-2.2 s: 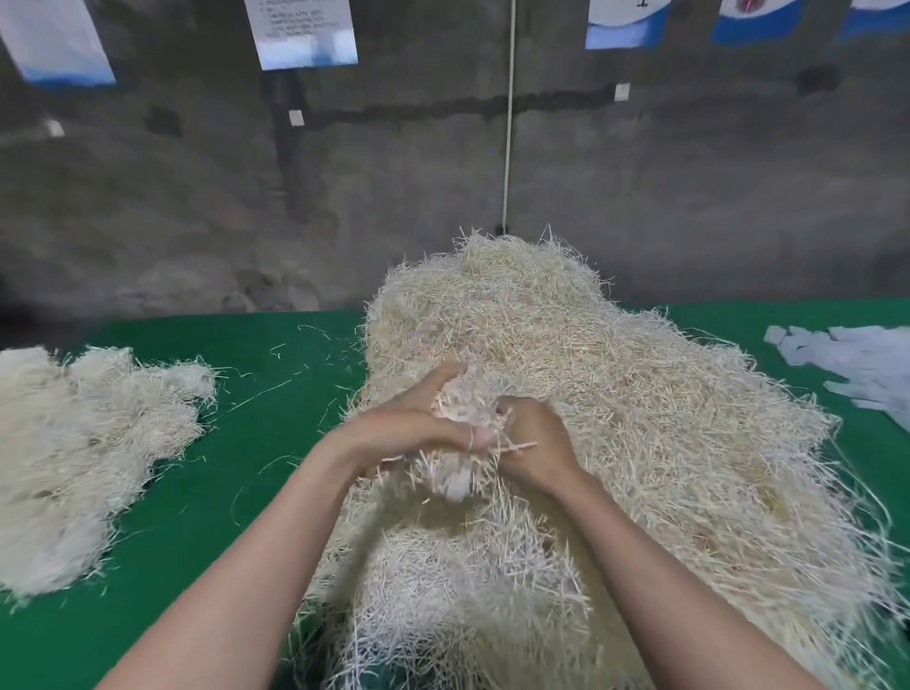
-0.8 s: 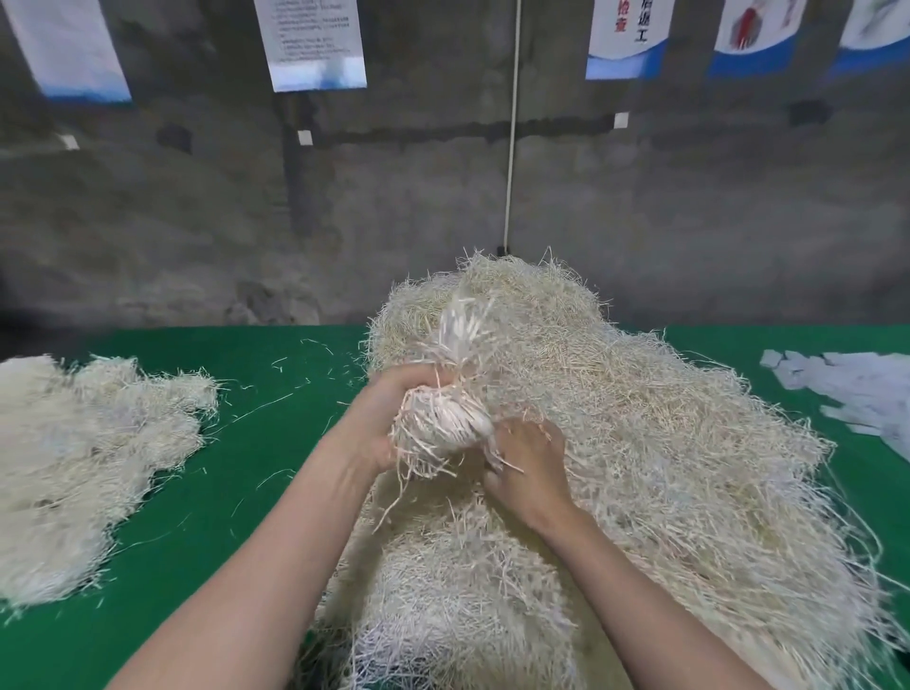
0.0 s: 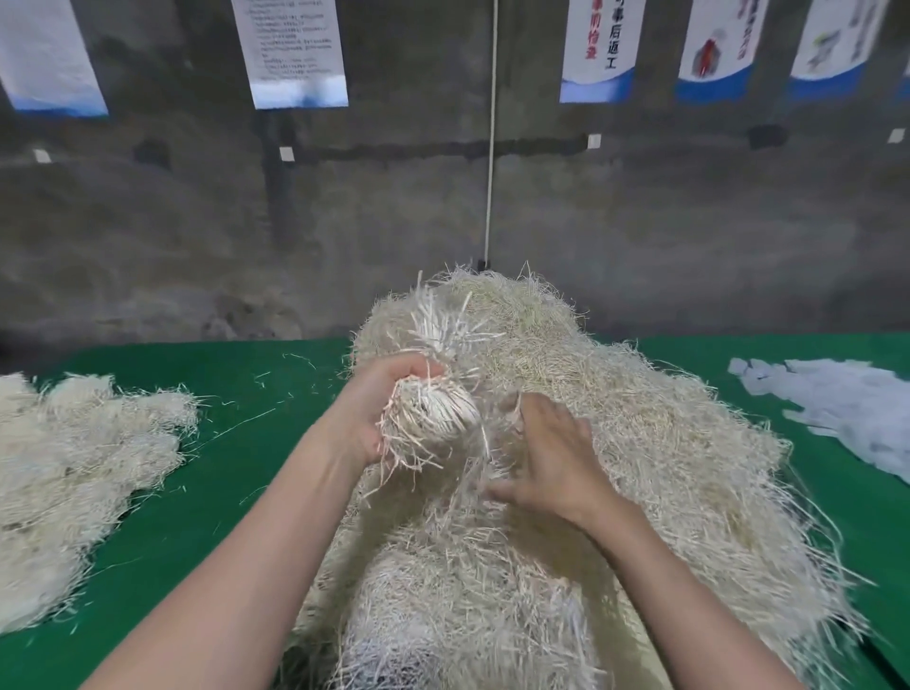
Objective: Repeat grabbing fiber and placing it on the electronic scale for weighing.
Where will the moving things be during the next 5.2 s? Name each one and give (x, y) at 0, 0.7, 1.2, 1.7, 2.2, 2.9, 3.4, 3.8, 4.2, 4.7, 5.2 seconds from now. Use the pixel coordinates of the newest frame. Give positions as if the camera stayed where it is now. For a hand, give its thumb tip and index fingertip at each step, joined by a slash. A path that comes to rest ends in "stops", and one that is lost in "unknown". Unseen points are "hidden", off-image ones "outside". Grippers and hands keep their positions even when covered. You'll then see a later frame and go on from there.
bundle of pale straw fiber: (431, 398) (454, 416) (436, 423) (424, 372) (479, 383) (310, 382) (294, 359) (275, 437) (326, 563) outside outside
left hand: (448, 381)/(446, 371) (454, 423)/(456, 427) (446, 372)/(427, 377) (449, 395)/(442, 379) (471, 369)/(397, 311) (317, 408)/(254, 388) (276, 383)/(254, 355) (234, 473)/(229, 444) (269, 623)/(293, 547) outside outside
right hand: (468, 492)/(494, 403) (471, 425)/(470, 423) (483, 450)/(468, 385) (418, 344)/(429, 320) (466, 352)/(467, 351) (565, 535)/(535, 494) (382, 378)/(412, 327) (247, 558)/(191, 570) (228, 553)/(200, 563) outside/(334, 685) outside

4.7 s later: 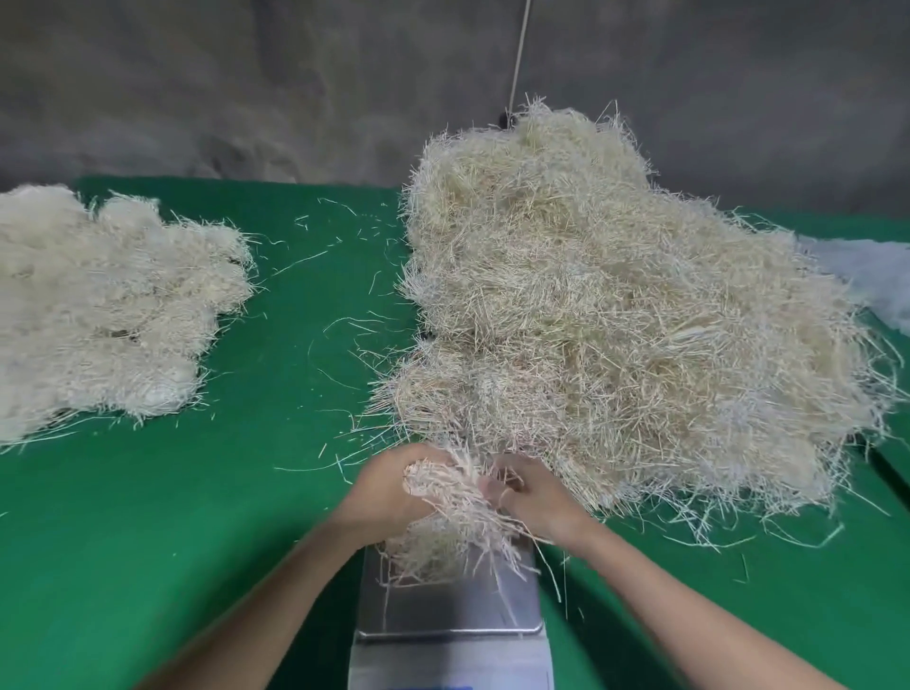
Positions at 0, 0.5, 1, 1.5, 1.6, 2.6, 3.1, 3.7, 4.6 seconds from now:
bundle of pale straw fiber: (452, 512) (458, 553) (452, 525) stops
small tuft of pale straw fiber: hidden hidden hidden hidden hidden hidden hidden (656, 306) (603, 266)
left hand: (433, 499)/(451, 451) (440, 516)/(439, 472) (378, 447)/(379, 437) (387, 441)/(390, 434) (390, 441)/(394, 434) (501, 393)/(502, 383) (659, 314)/(675, 297) (676, 279)/(683, 279) (619, 266)/(599, 237)
right hand: (471, 480)/(485, 447) (494, 529)/(479, 495) (493, 491)/(470, 422) (490, 470)/(476, 435) (489, 471)/(476, 435) (572, 397)/(564, 366) (692, 331)/(677, 322) (658, 339)/(667, 257) (627, 325)/(623, 289)

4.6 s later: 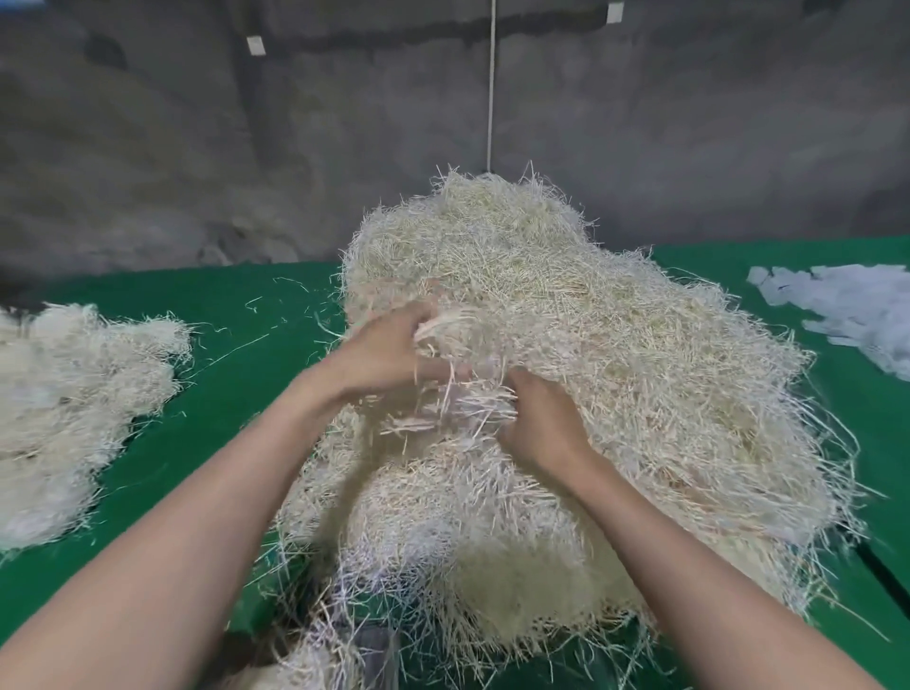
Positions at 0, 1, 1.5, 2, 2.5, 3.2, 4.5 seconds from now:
small tuft of pale straw fiber: (458, 363) (377, 361) (388, 360) (437, 421) (294, 365) (385, 376) (181, 483)
left hand: (456, 369)/(448, 331) (371, 331)/(372, 331) (384, 311)/(388, 318) (417, 418)/(431, 402) (272, 367)/(279, 361) (392, 342)/(406, 354) (142, 455)/(181, 455)
right hand: (501, 424)/(496, 382) (560, 457)/(555, 395) (494, 414)/(486, 308) (444, 408)/(443, 400) (518, 427)/(522, 435) (436, 417)/(428, 416) (169, 465)/(184, 396)

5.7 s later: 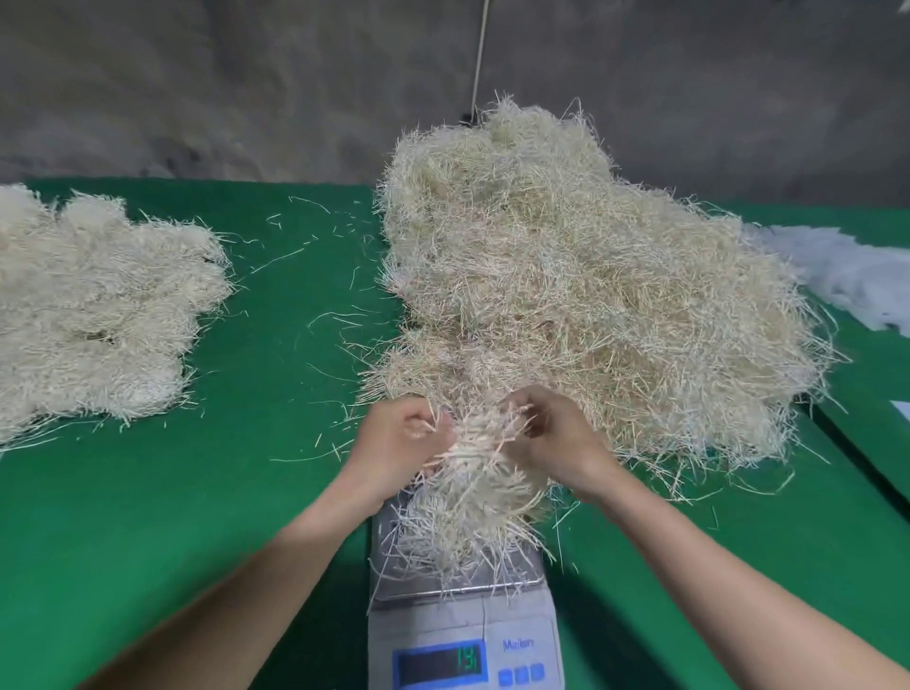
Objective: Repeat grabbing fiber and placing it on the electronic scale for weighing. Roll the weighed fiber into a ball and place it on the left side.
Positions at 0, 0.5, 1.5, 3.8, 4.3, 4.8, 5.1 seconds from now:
bundle of pale straw fiber: (462, 519) (462, 519) (462, 519) (477, 393) (457, 370) (490, 395) (489, 409)
small tuft of pale straw fiber: (476, 438) (462, 479) hidden hidden hidden hidden hidden
left hand: (457, 432)/(447, 429) (459, 490)/(469, 459) (458, 427)/(455, 394) (451, 325)/(475, 334) (439, 328)/(469, 350) (477, 352)/(494, 366) (480, 349)/(493, 360)
right hand: (504, 449)/(501, 421) (475, 487)/(477, 468) (512, 417)/(488, 398) (495, 330)/(481, 342) (471, 384)/(470, 389) (519, 321)/(524, 371) (518, 321)/(514, 316)

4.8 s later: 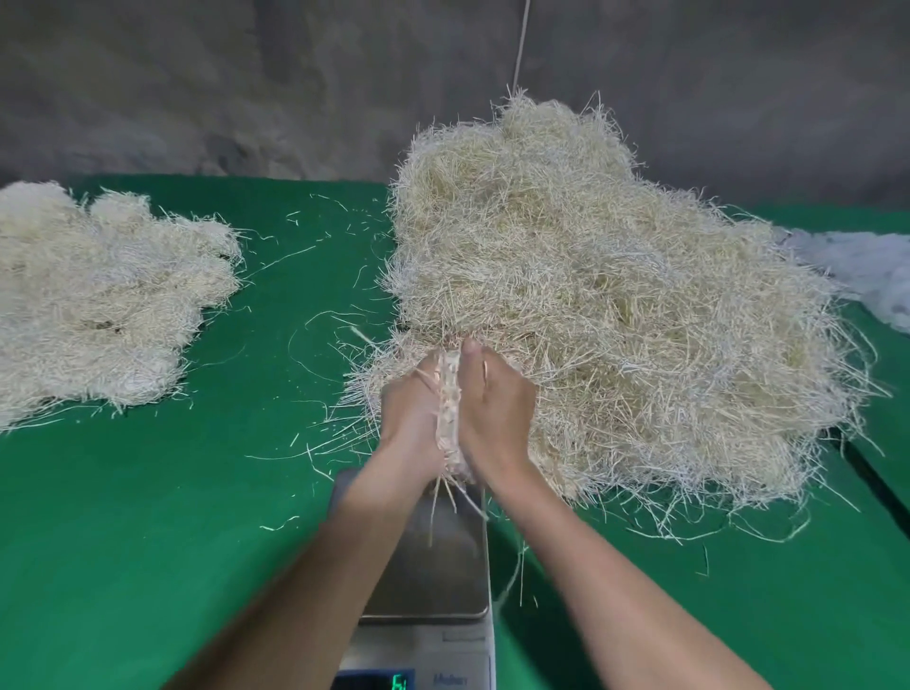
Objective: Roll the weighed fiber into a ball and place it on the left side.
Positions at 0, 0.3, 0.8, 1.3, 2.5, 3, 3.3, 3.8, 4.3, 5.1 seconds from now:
bundle of pale straw fiber: (449, 410) (450, 425) (467, 378) (458, 397) (483, 392) (486, 398) (488, 402) (492, 409) (504, 408) (464, 396)
left hand: (430, 365)/(441, 382) (434, 362)/(445, 375) (434, 349)/(476, 364) (436, 366)/(465, 390) (440, 337)/(450, 356) unknown
right hand: (462, 337)/(459, 392) (462, 336)/(465, 330) (507, 348)/(496, 350) (456, 395)/(447, 407) (519, 347)/(495, 352) unknown

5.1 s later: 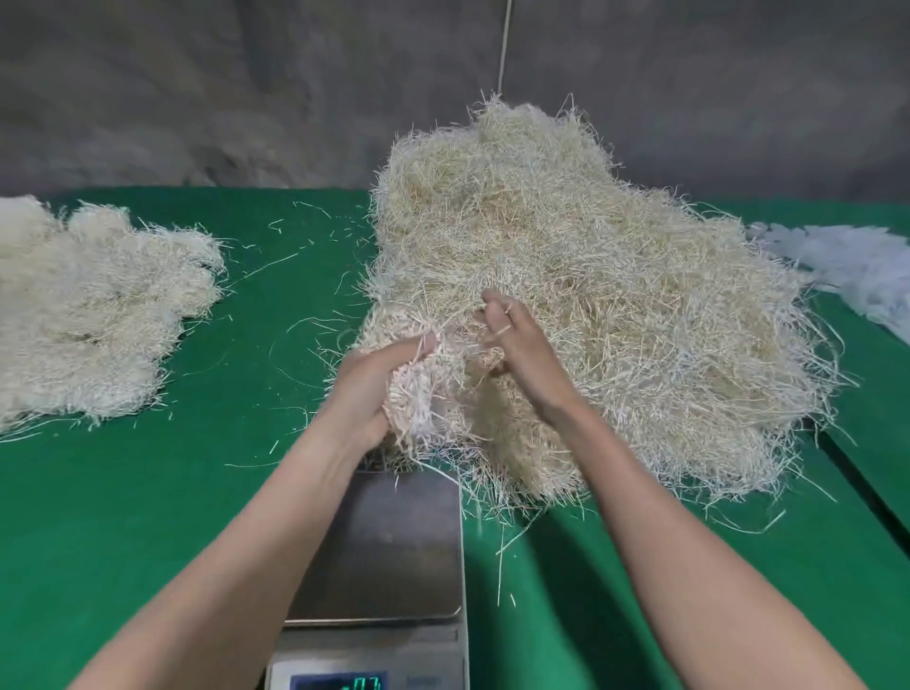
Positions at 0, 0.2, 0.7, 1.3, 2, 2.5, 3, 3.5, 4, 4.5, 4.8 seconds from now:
bundle of pale straw fiber: (424, 396) (393, 332) (370, 235) (395, 316) (326, 371) (382, 360) (336, 356) (380, 388) (371, 387) (404, 381) (392, 392)
left hand: (447, 334)/(434, 337) (423, 280)/(409, 274) (399, 192)/(394, 202) (373, 231)/(363, 255) (339, 344)/(352, 357) (333, 273)/(370, 302) (336, 344)/(350, 354) (378, 360)/(375, 365) (339, 356)/(350, 325) (361, 339)/(372, 342) (377, 319)/(392, 347)
right hand: (472, 311)/(476, 293) (485, 419)/(477, 405) (507, 408)/(505, 407) (398, 231)/(389, 268) (331, 333)/(331, 388) (396, 317)/(380, 331) (328, 362)/(325, 379) (401, 321)/(387, 362) (395, 428)/(404, 377) (436, 322)/(455, 316) (382, 316)/(403, 291)

